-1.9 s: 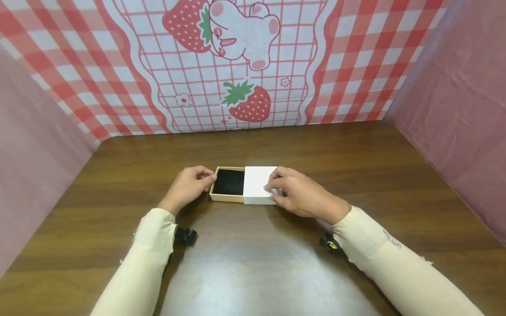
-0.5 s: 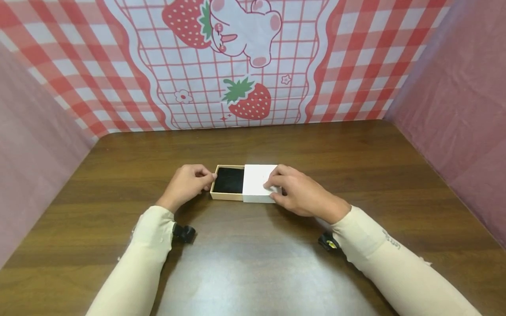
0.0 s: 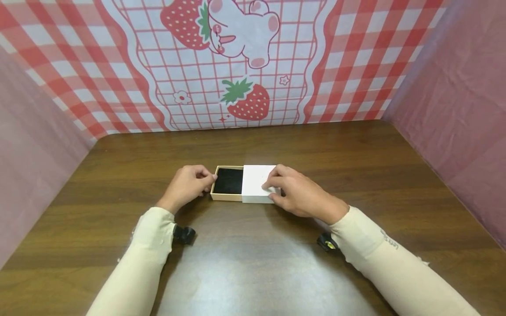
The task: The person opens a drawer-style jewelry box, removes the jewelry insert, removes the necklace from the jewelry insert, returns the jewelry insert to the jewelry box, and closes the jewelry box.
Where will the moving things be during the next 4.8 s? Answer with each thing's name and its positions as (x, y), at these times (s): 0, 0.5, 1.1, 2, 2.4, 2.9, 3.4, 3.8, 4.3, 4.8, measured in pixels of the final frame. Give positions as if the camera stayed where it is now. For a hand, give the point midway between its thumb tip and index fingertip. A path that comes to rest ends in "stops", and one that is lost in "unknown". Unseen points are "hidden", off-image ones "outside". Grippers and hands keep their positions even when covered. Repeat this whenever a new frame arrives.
left hand: (220, 180) (221, 180) (221, 180) (226, 180) (227, 180) (228, 181) (230, 181) (231, 182) stops

